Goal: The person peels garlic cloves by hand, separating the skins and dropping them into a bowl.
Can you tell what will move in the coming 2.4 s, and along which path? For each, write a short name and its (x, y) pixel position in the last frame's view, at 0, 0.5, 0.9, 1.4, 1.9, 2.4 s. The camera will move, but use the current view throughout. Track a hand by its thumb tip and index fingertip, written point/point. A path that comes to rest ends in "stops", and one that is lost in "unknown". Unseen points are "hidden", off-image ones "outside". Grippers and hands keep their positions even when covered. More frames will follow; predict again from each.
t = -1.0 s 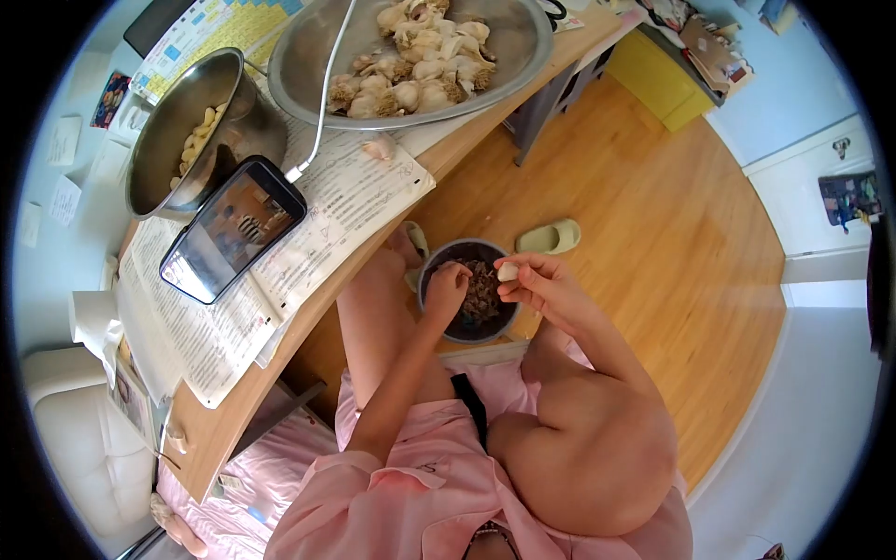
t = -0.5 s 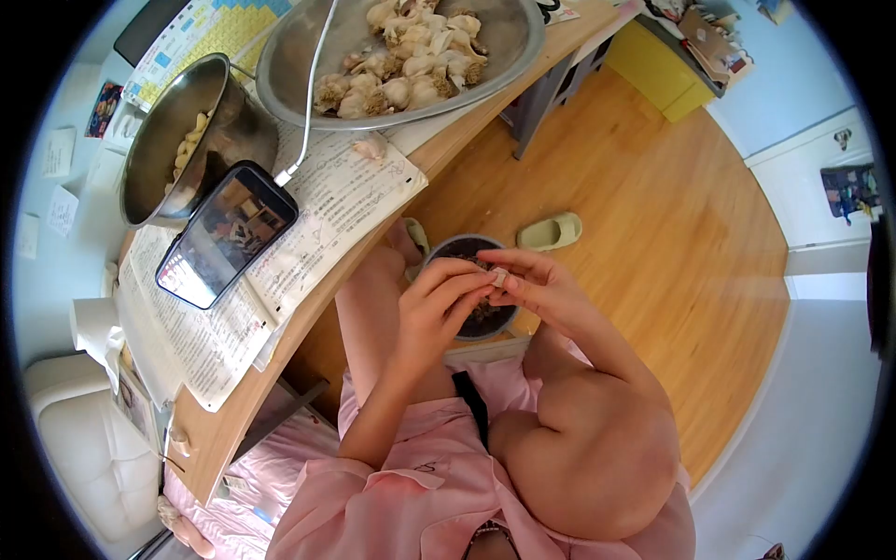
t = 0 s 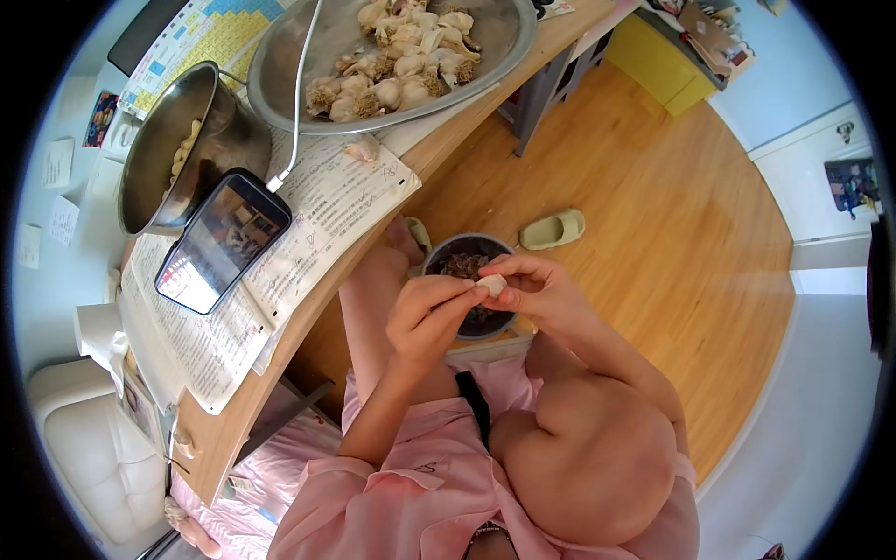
garlic clove: (491, 284) (489, 267) (517, 243) (528, 256) (528, 288) (539, 305)
left hand: (475, 299)/(478, 292) (470, 274)/(474, 271) (466, 277)/(464, 268) (467, 280)/(465, 276) (517, 301)/(518, 269) (527, 318)/(526, 292)
right hand: (501, 292)/(483, 270) (502, 270)/(484, 252) (533, 241)/(511, 225) (552, 249)/(520, 242) (540, 301)/(524, 272) (547, 326)/(541, 288)

